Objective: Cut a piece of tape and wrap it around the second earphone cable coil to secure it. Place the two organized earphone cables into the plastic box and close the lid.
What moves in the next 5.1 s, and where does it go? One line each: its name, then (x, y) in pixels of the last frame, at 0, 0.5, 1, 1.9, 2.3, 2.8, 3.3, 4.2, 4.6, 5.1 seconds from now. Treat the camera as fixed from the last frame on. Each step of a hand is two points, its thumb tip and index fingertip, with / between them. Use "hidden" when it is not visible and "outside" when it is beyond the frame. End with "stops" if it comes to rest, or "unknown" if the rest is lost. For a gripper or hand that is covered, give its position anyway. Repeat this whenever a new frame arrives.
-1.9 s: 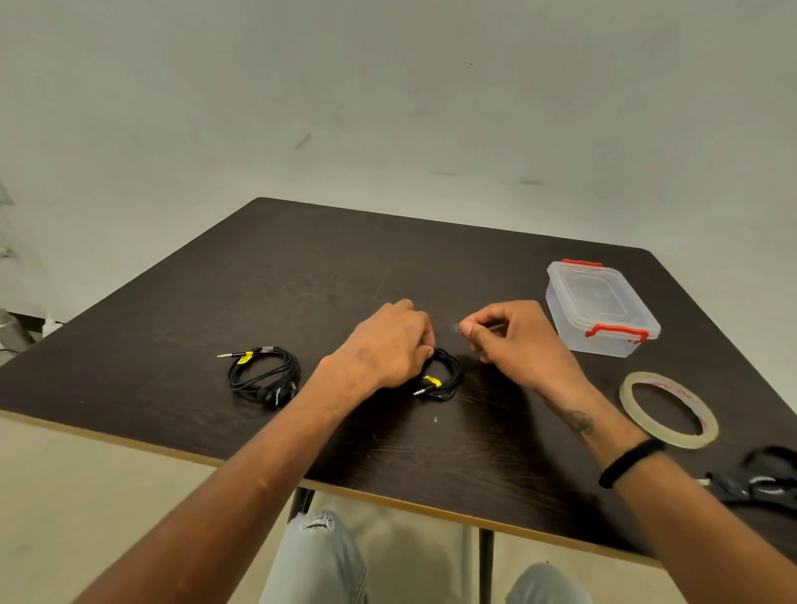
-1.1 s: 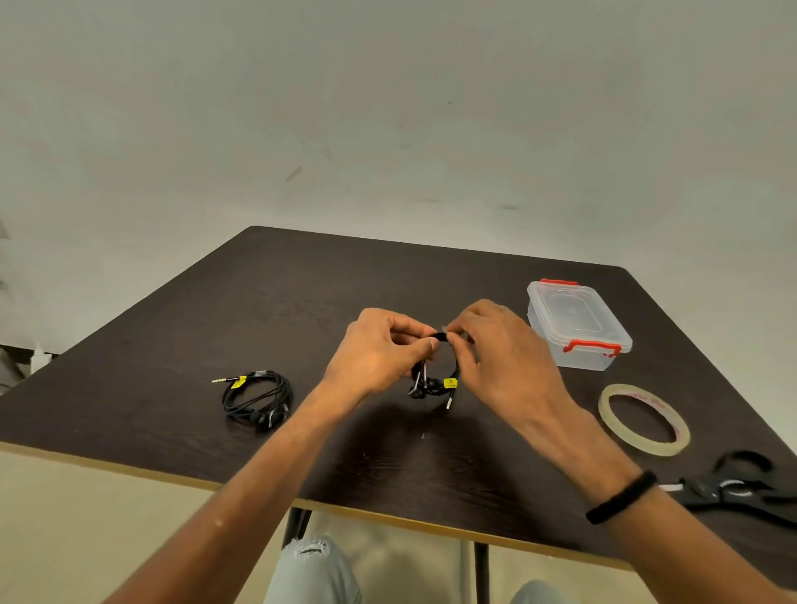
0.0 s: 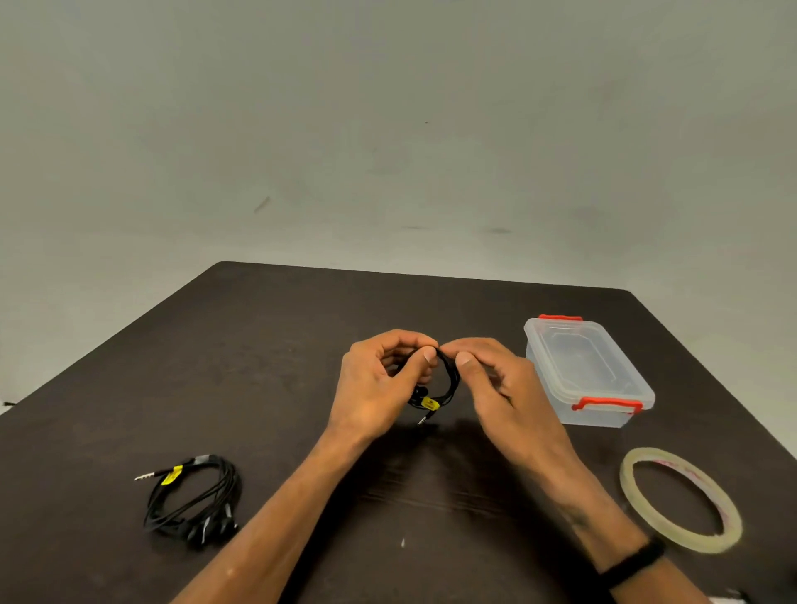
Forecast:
coiled black earphones with yellow tag: (431, 381) (434, 380) (438, 382) (455, 394) (471, 394) (469, 392) (459, 389) (399, 405) (249, 415) (190, 430)
small piece of clear tape: (441, 350) (445, 347) (450, 348) (462, 362) (472, 359) (468, 358) (459, 354) (409, 365) (277, 366) (216, 390)
left hand: (428, 351)/(431, 344) (433, 349)/(435, 342) (437, 353)/(440, 343) (451, 364)/(452, 357) (458, 363)/(462, 358) (454, 359)/(455, 356) (444, 356)/(445, 354) (390, 370)/(393, 369) (248, 362)/(251, 363) (187, 405)/(184, 403)
right hand: (463, 353)/(440, 349) (466, 348)/(445, 345) (471, 346)/(452, 350) (461, 372)/(468, 366) (468, 369)/(483, 344) (467, 364)/(483, 340) (453, 367)/(473, 333) (431, 385)/(444, 369) (299, 382)/(314, 378) (232, 400)/(241, 398)

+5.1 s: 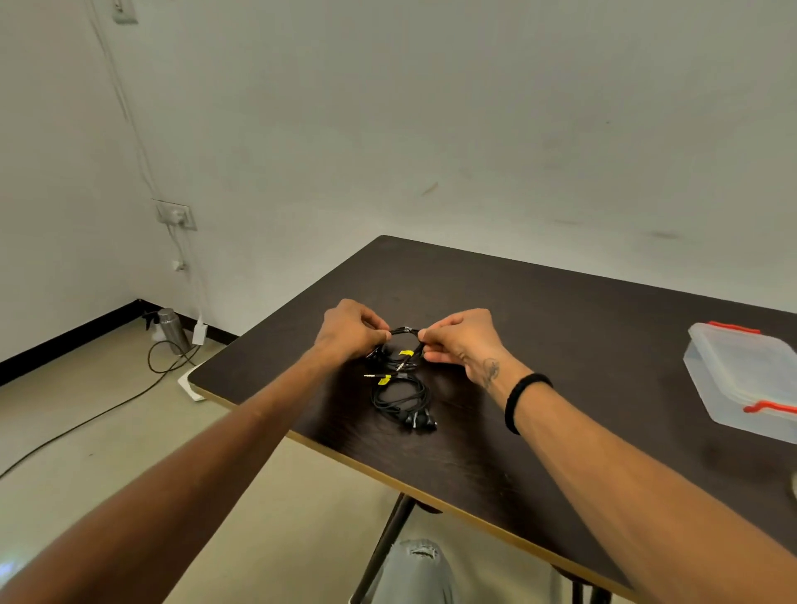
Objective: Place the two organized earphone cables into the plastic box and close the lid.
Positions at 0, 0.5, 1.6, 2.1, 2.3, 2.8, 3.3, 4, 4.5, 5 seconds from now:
clear plastic box with red latches: (748, 392) (748, 392) (735, 390) (603, 370) (586, 391) (592, 407) (600, 405) stops
clear plastic lid: (753, 367) (753, 367) (742, 367) (608, 344) (590, 365) (597, 382) (597, 383) (617, 368) (539, 279) (489, 300)
left hand: (387, 335)/(385, 333) (471, 314)/(468, 313) (732, 311)/(707, 324) (551, 308)/(543, 331) (520, 339)/(515, 372) (523, 356)/(525, 384) (509, 357)/(513, 363) (550, 320)/(535, 358) (465, 244)/(474, 279) (444, 287)/(432, 304)
right hand: (419, 338)/(427, 338) (482, 333)/(489, 338) outside (682, 351)/(694, 348) (661, 359)/(660, 362) (675, 378)/(672, 371) (692, 390)/(677, 401) (703, 364)/(704, 408) (631, 246)/(606, 274) (534, 308)/(538, 309)

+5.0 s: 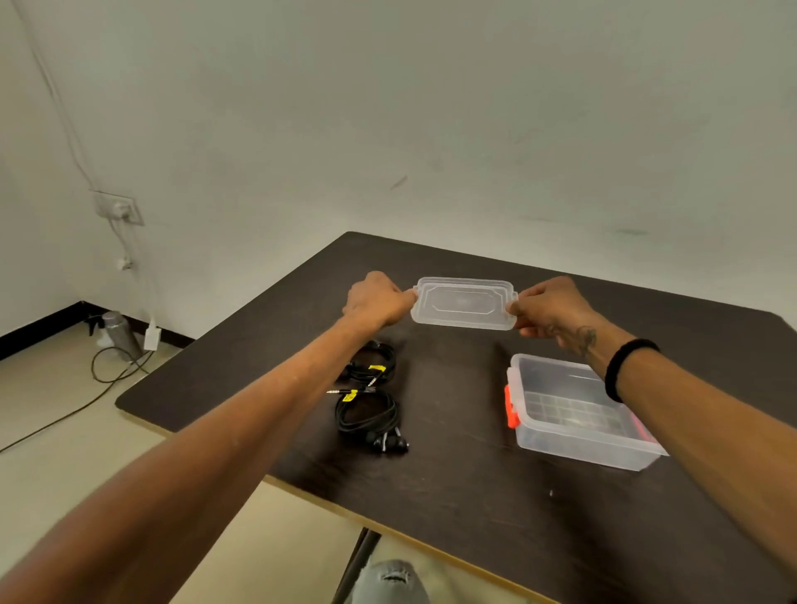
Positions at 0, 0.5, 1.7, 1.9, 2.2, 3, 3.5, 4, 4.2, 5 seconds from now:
coiled black earphones with yellow tag: (369, 364) (369, 364) (375, 354) (388, 338) (436, 311) (557, 377) (552, 393) (552, 405) (548, 405) (544, 412)
coiled black earphones with yellow tag: (369, 418) (369, 418) (406, 404) (427, 379) (496, 331) (642, 386) (607, 399) (603, 408) (602, 414) (595, 421)
clear plastic lid: (463, 303) (447, 321) stops
left hand: (415, 289)/(403, 308) (361, 331)/(350, 328) (360, 334)/(359, 330) (374, 314)/(372, 310) (415, 285)/(415, 281) (535, 366)/(534, 369) (537, 378)/(533, 368) (538, 381)/(522, 378) (527, 389)/(519, 361) (404, 306)/(398, 321)
right hand: (510, 311)/(514, 311) (453, 317)/(466, 332) (426, 375)/(419, 372) (448, 346)/(439, 344) (522, 298)/(512, 292) (650, 350)/(640, 348) (599, 363)/(590, 359) (585, 375)/(574, 368) (577, 385)/(566, 378) (518, 321)/(518, 326)

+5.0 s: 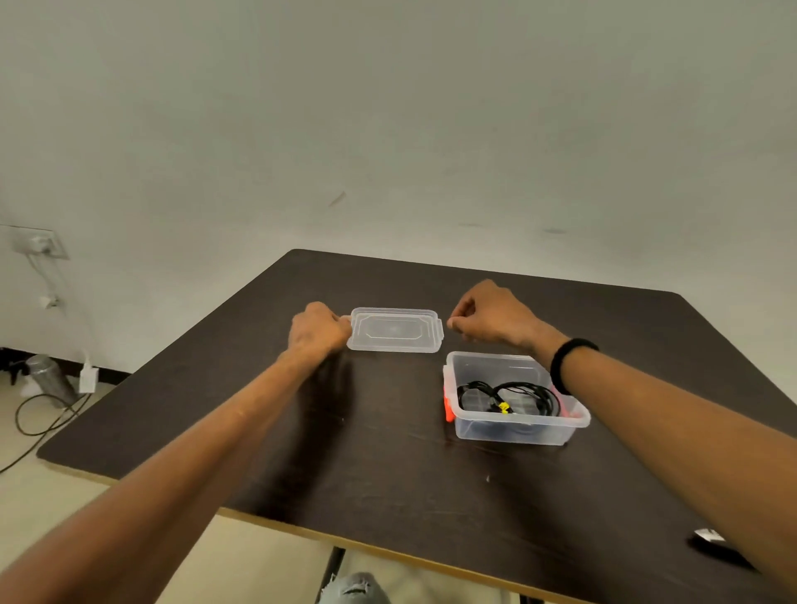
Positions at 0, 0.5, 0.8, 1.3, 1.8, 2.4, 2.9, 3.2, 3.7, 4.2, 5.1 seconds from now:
coiled black earphones with yellow tag: (482, 399) (482, 399) (482, 399) (482, 399) (482, 399) (482, 399) (482, 399) (482, 399) (486, 412) (498, 390) hidden
coiled black earphones with yellow tag: (526, 400) (526, 400) (526, 400) (526, 400) (526, 400) (526, 400) (526, 400) (526, 400) (528, 416) (538, 392) hidden
clear plastic box with red latches: (513, 400) (513, 400) (513, 400) (513, 400) (513, 400) (513, 400) (513, 400) (512, 407) (513, 404) (524, 380) (482, 274)
clear plastic lid: (395, 330) (400, 325) (440, 291) (521, 304) (519, 362) (516, 381) (511, 381) (510, 380) (513, 379) (523, 355) (483, 258)
left hand: (347, 319)/(343, 335) (353, 318)/(343, 340) (377, 286)/(384, 306) (452, 276)/(458, 314) (464, 345)/(462, 367) (460, 369)/(454, 370) (463, 389)/(446, 386) (464, 394)/(447, 395) (459, 369)/(450, 367) (471, 348)/(469, 348) (473, 274)/(447, 260)
right hand: (454, 323)/(455, 327) (441, 318)/(451, 320) (494, 283)/(498, 286) (600, 286)/(593, 305) (589, 364)/(587, 360) (577, 380)/(582, 375) (567, 381)/(571, 389) (567, 385)/(569, 404) (574, 376)/(580, 391) (584, 360)/(583, 372) (503, 276)/(521, 265)

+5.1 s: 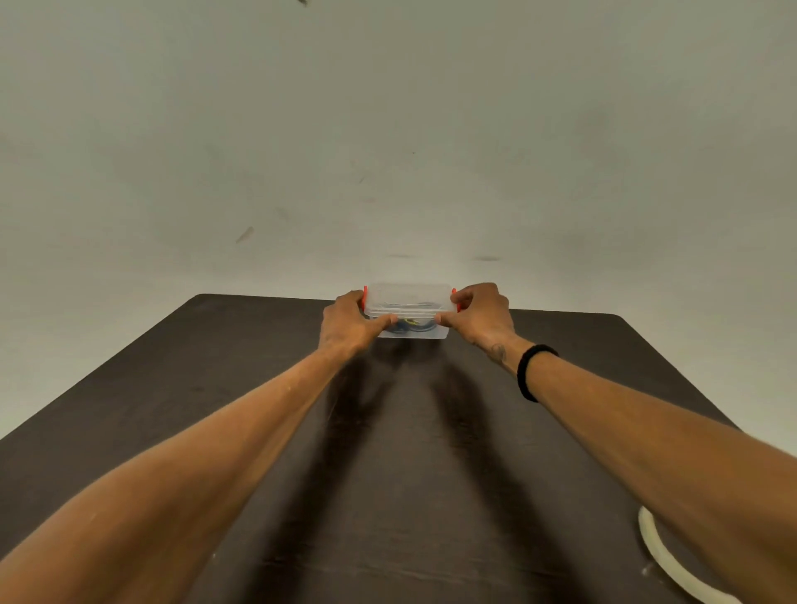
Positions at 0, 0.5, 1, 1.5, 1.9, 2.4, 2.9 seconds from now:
roll of clear tape: (701, 558) (701, 558) (701, 558) (701, 558) (709, 553) (689, 493) (684, 476)
black scissors: outside outside outside outside outside outside (764, 496)
left hand: (399, 319)/(370, 301) (470, 375)/(453, 336) outside outside outside/(696, 441) (767, 559)/(666, 390) (753, 528)/(663, 384)
right hand: (434, 317)/(453, 302) (514, 342)/(518, 324) outside outside outside (787, 523)/outside (756, 491)/(777, 490)

